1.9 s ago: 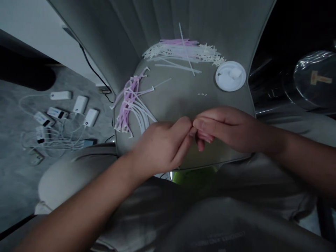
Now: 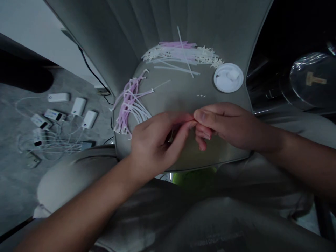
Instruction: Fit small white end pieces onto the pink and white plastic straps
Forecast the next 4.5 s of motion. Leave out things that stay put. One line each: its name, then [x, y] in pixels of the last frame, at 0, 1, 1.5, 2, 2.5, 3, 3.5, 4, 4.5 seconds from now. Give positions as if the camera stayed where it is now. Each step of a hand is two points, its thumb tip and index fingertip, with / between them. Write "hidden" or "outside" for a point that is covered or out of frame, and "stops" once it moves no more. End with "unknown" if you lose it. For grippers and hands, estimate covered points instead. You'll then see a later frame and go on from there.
pink and white plastic strap: [173, 134] [173, 129] [174, 130] [173, 131] [177, 125] [178, 123] [159, 107] [97, 85] [99, 93]
bundle of pink and white plastic straps: [131, 103] [131, 103] [131, 103] [131, 103] [131, 103] [131, 103] [131, 103] [131, 103] [106, 127]
left hand: [192, 128]/[193, 125] [190, 131]/[190, 127] [190, 132]/[192, 129] [188, 131]/[189, 128] [190, 125]/[192, 121] [183, 127]/[181, 126] [161, 106]/[160, 111] [103, 82]/[107, 90] [109, 96]/[109, 100]
right hand: [194, 114]/[210, 137] [194, 121]/[210, 141] [195, 125]/[209, 142] [192, 125]/[208, 139] [195, 118]/[206, 132] [211, 110]/[220, 124] [208, 79]/[211, 109] [180, 121]/[183, 123] [131, 133]/[140, 108]

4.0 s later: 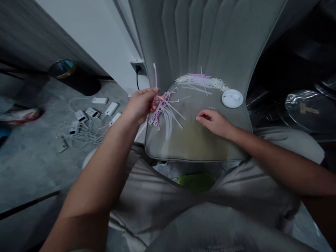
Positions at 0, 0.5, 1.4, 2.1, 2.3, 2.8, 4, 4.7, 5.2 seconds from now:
pink and white plastic strap: [157, 91] [154, 96] [157, 94] [145, 85] [145, 83] [144, 84] [145, 86] [141, 83] [145, 88]
bundle of pink and white plastic straps: [163, 107] [156, 112] [158, 109] [158, 107] [157, 107] [151, 108] [156, 110] [145, 112] [152, 111]
left hand: [161, 90]/[159, 95] [159, 98]/[157, 100] [159, 93]/[159, 97] [147, 85]/[147, 88] [146, 84]/[148, 87] [145, 85]/[145, 87] [145, 83]/[145, 87] [141, 80]/[142, 83] [140, 81]/[142, 85]
right hand: [196, 119]/[197, 122] [161, 124]/[169, 109] [176, 111]/[178, 107] [183, 97]/[184, 97] [183, 93]/[183, 92] [176, 78]/[177, 78] [167, 101]/[170, 100] [163, 91]/[164, 92] [162, 105]/[164, 105]

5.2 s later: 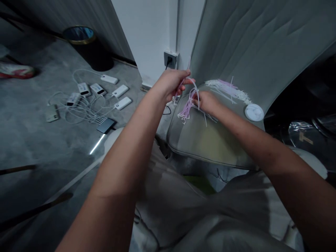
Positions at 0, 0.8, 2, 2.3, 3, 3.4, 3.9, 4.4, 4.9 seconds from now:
pink and white plastic strap: [191, 80] [200, 90] hidden hidden hidden hidden hidden hidden hidden
bundle of pink and white plastic straps: [191, 104] [190, 107] [202, 106] [202, 106] [212, 104] [208, 103] [203, 106] stops
left hand: [189, 73]/[189, 77] [200, 85]/[199, 88] [198, 96]/[199, 95] [197, 99]/[195, 96] [218, 124]/[216, 120] [206, 111]/[208, 103] [203, 111]/[201, 109] [202, 112]/[199, 110] [203, 112]/[198, 110]
right hand: [192, 101]/[192, 102] [203, 110]/[201, 109] [213, 107]/[209, 105] [218, 113]/[212, 111] [281, 105]/[269, 109] [263, 114]/[263, 107] stops

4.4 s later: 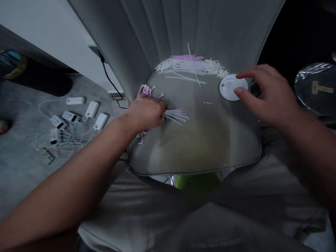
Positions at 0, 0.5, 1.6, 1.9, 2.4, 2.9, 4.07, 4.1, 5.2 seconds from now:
bundle of pink and white plastic straps: [158, 112] [157, 112] [153, 104] [152, 105] [152, 104] [152, 98] [119, 79] [118, 77] [91, 88]
left hand: [162, 116]/[160, 113] [163, 116]/[160, 112] [164, 108]/[163, 105] [164, 108]/[162, 105] [165, 107]/[160, 106] [164, 98]/[160, 103] [128, 70]/[135, 77] [126, 69]/[133, 76] [82, 47]/[84, 81]
right hand: [236, 93]/[235, 78] [236, 96]/[234, 80] [238, 95]/[235, 79] [236, 95]/[234, 79] [235, 95]/[231, 80] [232, 95]/[229, 81] [225, 95]/[222, 82] [224, 95]/[222, 82] [223, 97]/[219, 85]

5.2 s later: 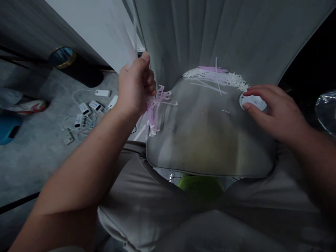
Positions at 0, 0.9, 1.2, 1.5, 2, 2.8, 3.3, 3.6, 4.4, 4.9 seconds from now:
bundle of pink and white plastic straps: [143, 84] [164, 112] [166, 115] [164, 114] [163, 111] [162, 111] [162, 109] [163, 108] [163, 109] [166, 110]
left hand: [146, 54]/[141, 78] [157, 62]/[169, 98] [152, 65]/[180, 103] [152, 73]/[182, 96] [148, 69]/[178, 83] [154, 70]/[181, 83] [158, 74]/[188, 86] [158, 72]/[188, 84] [160, 73]/[190, 86] [161, 73]/[192, 87]
right hand: [245, 106]/[242, 96] [206, 129]/[203, 108] [174, 135]/[177, 110] [166, 131]/[173, 119] [169, 127]/[172, 122] [170, 121]/[170, 122] [168, 119]/[166, 119] [169, 115]/[169, 117] [172, 116]/[167, 116] [175, 112]/[173, 116]

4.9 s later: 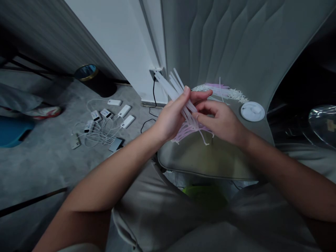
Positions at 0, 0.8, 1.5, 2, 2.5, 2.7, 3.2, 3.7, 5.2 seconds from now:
bundle of pink and white plastic straps: [188, 112] [189, 112] [189, 112] [190, 119] [208, 120] [217, 99] [220, 96] [221, 99] outside
left hand: [188, 86]/[209, 96] [189, 84]/[210, 97] [192, 84]/[201, 111] [202, 95]/[195, 119] [172, 73]/[173, 100] [152, 68]/[164, 91] [133, 74]/[154, 94] [133, 78]/[155, 96] [164, 110]/[160, 103]
right hand: [194, 114]/[191, 117] [196, 114]/[193, 114] [186, 123]/[185, 111] [189, 125]/[189, 125] [196, 117]/[210, 125] [209, 99]/[225, 107] [212, 95]/[221, 99] [220, 99]/[223, 99] [317, 92]/[325, 106]

